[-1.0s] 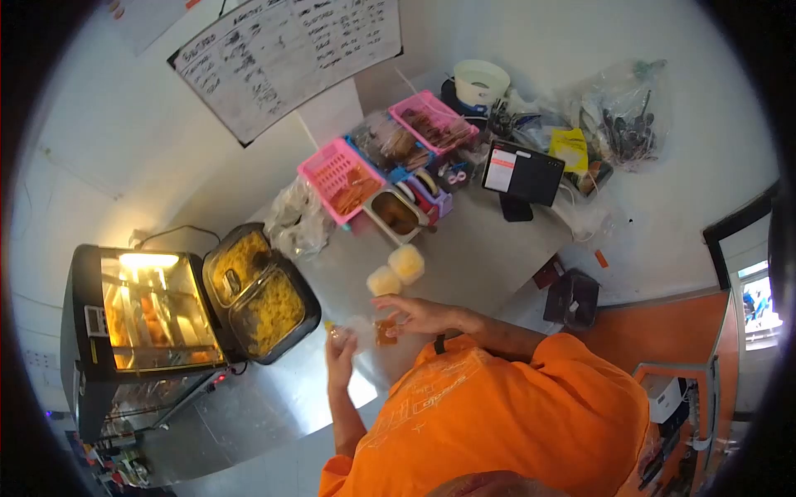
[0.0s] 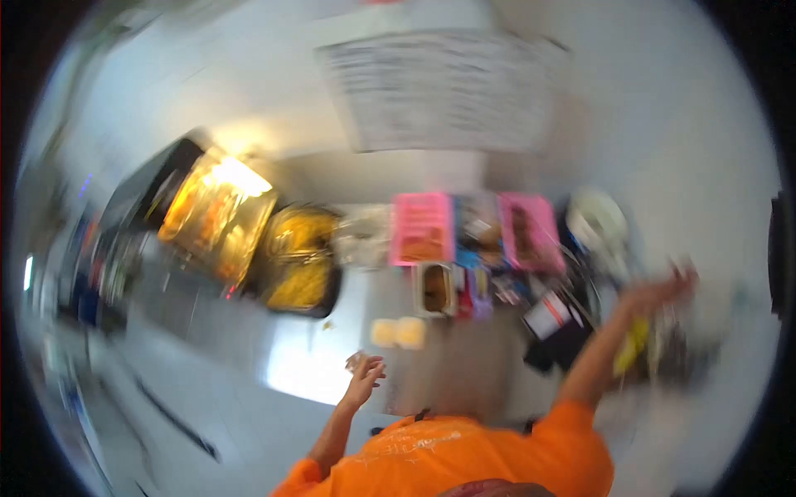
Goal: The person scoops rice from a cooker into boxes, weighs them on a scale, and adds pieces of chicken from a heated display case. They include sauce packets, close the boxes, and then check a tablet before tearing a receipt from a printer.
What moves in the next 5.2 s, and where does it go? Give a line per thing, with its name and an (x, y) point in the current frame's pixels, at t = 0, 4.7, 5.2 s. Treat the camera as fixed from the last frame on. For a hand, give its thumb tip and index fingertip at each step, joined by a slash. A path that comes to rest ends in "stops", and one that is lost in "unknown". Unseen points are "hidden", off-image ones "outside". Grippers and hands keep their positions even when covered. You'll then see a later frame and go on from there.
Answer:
left hand: (381, 366)/(381, 359) (91, 261)/(91, 258) (96, 257)/(97, 256)
right hand: (662, 272)/(678, 270) (56, 295)/(53, 295) (57, 293)/(55, 292)

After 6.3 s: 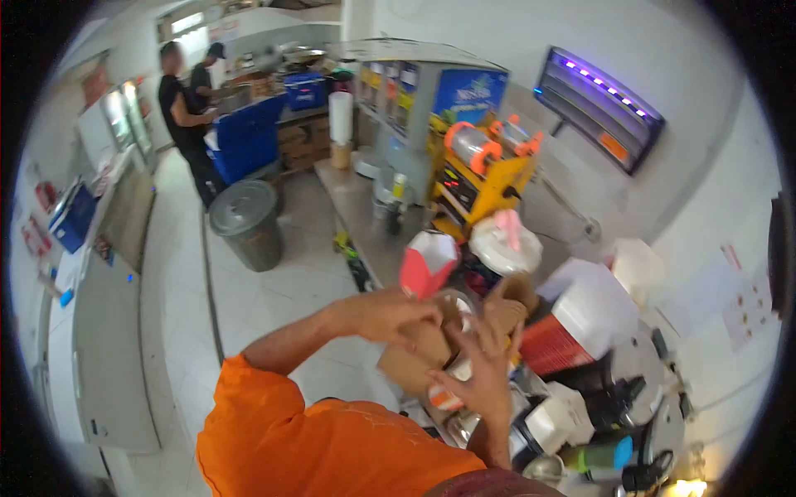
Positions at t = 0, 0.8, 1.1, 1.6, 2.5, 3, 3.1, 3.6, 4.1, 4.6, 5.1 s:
brown paper takeout box: (413, 357) (197, 240) (214, 174) (226, 130) (289, 65) (298, 69) stops
brown paper takeout box: (479, 335) (265, 214) (245, 186) (254, 143) (301, 68) (311, 65) stops
teal plastic scoop: hidden hidden (342, 70) (342, 70) (342, 70) (342, 70) (342, 70) (339, 71) (332, 75) (325, 81) (363, 61)
black rice cooker lid: hidden (340, 77) (340, 77) (340, 77) (340, 77) (340, 77) (340, 77) (340, 77) (340, 77) (339, 75) (355, 68)
left hand: (415, 342)/(435, 321) (191, 259)/(203, 251) (200, 189)/(218, 184) (213, 141)/(226, 140) (290, 72)/(278, 73) (303, 74)/(290, 76) (301, 73)/(288, 76) (298, 78)/(287, 77) (292, 63)/(285, 66) (303, 65)/(299, 68) (318, 60)/(316, 63)
right hand: (445, 362)/(461, 340) (269, 215)/(270, 212) (251, 180)/(256, 180) (253, 141)/(249, 141) (303, 69)/(299, 68) (315, 65)/(313, 64) (315, 66)/(313, 66) (343, 66)/(343, 64) (336, 69)/(338, 71) (332, 74)/(334, 75) (357, 61)/(357, 63)

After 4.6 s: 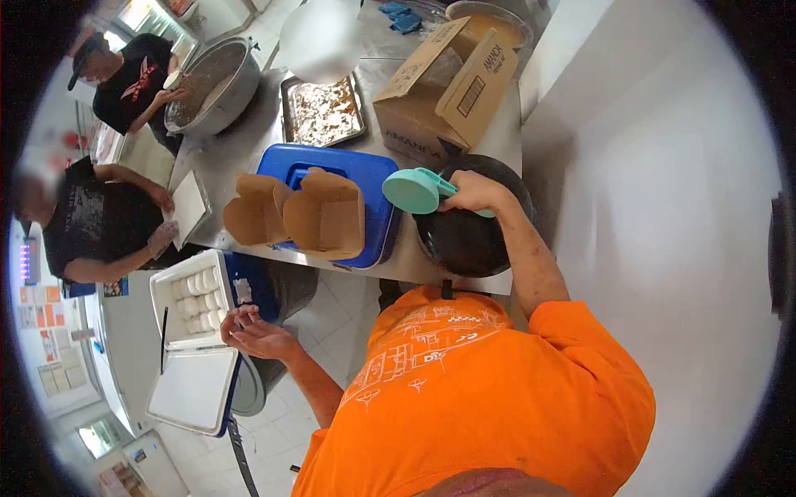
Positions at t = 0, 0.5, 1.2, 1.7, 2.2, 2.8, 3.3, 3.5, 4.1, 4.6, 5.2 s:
brown paper takeout box: (325, 214) (325, 214) (325, 214) (325, 214) (325, 214) (325, 214) (325, 214) (325, 214) (325, 214) (326, 210) (441, 231)
teal plastic scoop: (419, 190) (608, 173) (487, 210) (501, 208) (497, 215) (493, 201) (500, 209) (489, 212) (496, 210) (501, 219) (515, 207)
black rice cooker lid: (474, 220) (555, 208) (596, 218) stops
left hand: (231, 333)/(226, 317) (300, 319)/(298, 303) (411, 263)/(414, 251) (419, 249)/(425, 242) (366, 326)/(377, 290) outside (418, 286)/(413, 264) (443, 269)/(423, 237) (388, 304)/(363, 272) (382, 246)/(305, 245) (446, 266)/(402, 230)
right hand: (442, 210)/(453, 205) (585, 186)/(583, 178) (534, 233)/(539, 210) (521, 227)/(522, 214) (505, 239)/(515, 232) (501, 215)/(516, 206) (515, 235)/(519, 228) (502, 232)/(503, 227) (513, 239)/(512, 243) (519, 255)/(517, 252) (536, 250)/(533, 245)

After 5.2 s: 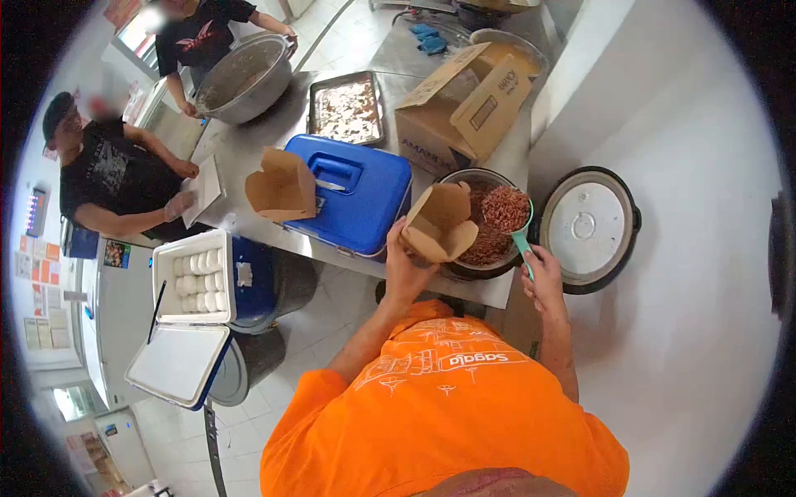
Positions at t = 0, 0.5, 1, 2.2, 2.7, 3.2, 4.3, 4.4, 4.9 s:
brown paper takeout box: (439, 222) (466, 212) (450, 199) (449, 215) (360, 190) (353, 190) stops
teal plastic scoop: (510, 216) (501, 203) (455, 205) (489, 201) (507, 211) (484, 218) (475, 213) (489, 208) (474, 219)
left hand: (442, 260)/(405, 220) (477, 249)/(437, 206) (458, 237)/(416, 196) (452, 247)/(426, 192) (378, 227)/(325, 203) (380, 254)/(337, 237) (383, 289)/(387, 275) (327, 279)/(324, 275) (281, 232)/(251, 174)
right hand: (527, 252)/(524, 249) (525, 250)/(537, 225) (496, 244)/(501, 219) (518, 245)/(516, 233) (522, 247)/(529, 227) (513, 235)/(507, 215) (501, 238)/(499, 240) (513, 236)/(514, 234) (492, 235)/(495, 236)

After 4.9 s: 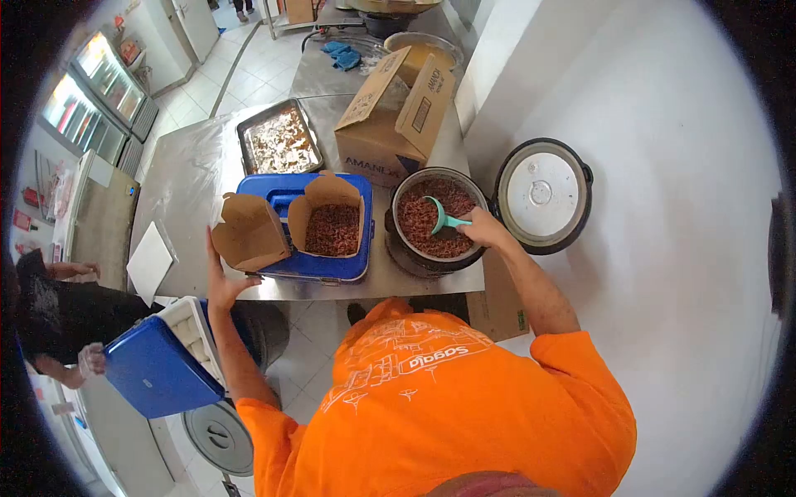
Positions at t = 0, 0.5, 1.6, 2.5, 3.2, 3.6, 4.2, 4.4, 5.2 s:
brown paper takeout box: (250, 232) (224, 272) (442, 226) (400, 305) (255, 364) (197, 372) (232, 287) (229, 272) (194, 256)
teal plastic scoop: (439, 216) (447, 209) (477, 202) (573, 141) (439, 191) (421, 216) (431, 190) (453, 181) (176, 262)
black rice cooker lid: (542, 195) (542, 195) (542, 195) (514, 193) (436, 218) stops
left hand: (263, 281)/(213, 229) (255, 306)/(217, 272) (449, 255)/(413, 211) (411, 341)/(369, 296) (293, 399)/(251, 361) (230, 404)/(184, 366) (256, 325)/(216, 282) (248, 304)/(209, 263) (208, 300)/(168, 245)
right hand: (459, 226)/(462, 226) (475, 234)/(470, 233) (511, 237)/(510, 208) (546, 176)/(536, 171) (445, 215)/(466, 179) (335, 257)/(348, 203) (431, 220)/(446, 178) (472, 201)/(484, 188) (215, 232)/(211, 215)

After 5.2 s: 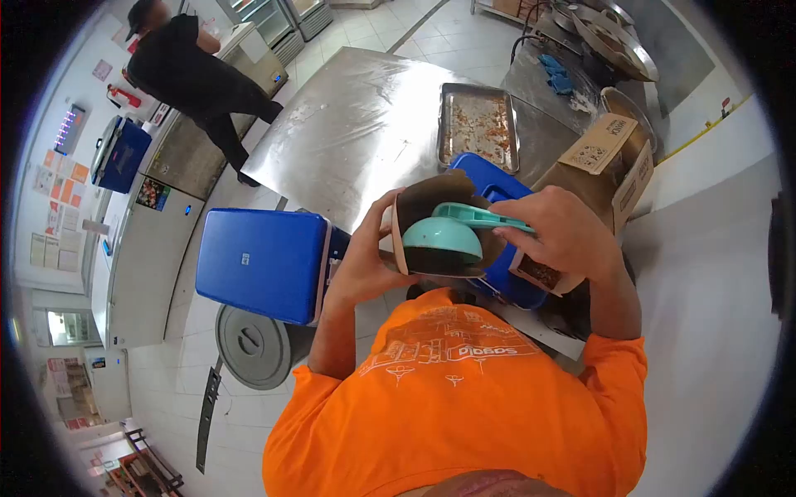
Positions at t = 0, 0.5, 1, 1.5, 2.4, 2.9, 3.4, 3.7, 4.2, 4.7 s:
brown paper takeout box: (442, 227) (454, 205) (467, 205) (435, 229) (270, 444) (219, 472) (226, 495) outside outside outside
brown paper takeout box: (545, 272) (545, 272) (545, 272) (545, 272) (301, 307) (169, 396) (180, 457) (176, 472) (162, 469) outside
teal plastic scoop: (450, 239) (518, 185) (601, 251) (625, 266) hidden hidden hidden hidden hidden hidden
left hand: (428, 278)/(402, 190) (437, 253)/(430, 170) (454, 249)/(451, 192) (440, 277)/(426, 237) (298, 463)/(274, 445) (232, 471)/(224, 468) (224, 488)/(228, 490) outside outside outside
right hand: (504, 233)/(500, 210) (565, 216)/(559, 209) (615, 287)/(624, 273) (624, 294)/(634, 286) (327, 351)/(311, 296) (179, 410)/(157, 383) (181, 457)/(171, 454) (177, 473)/(168, 468) (163, 473)/(156, 467) outside

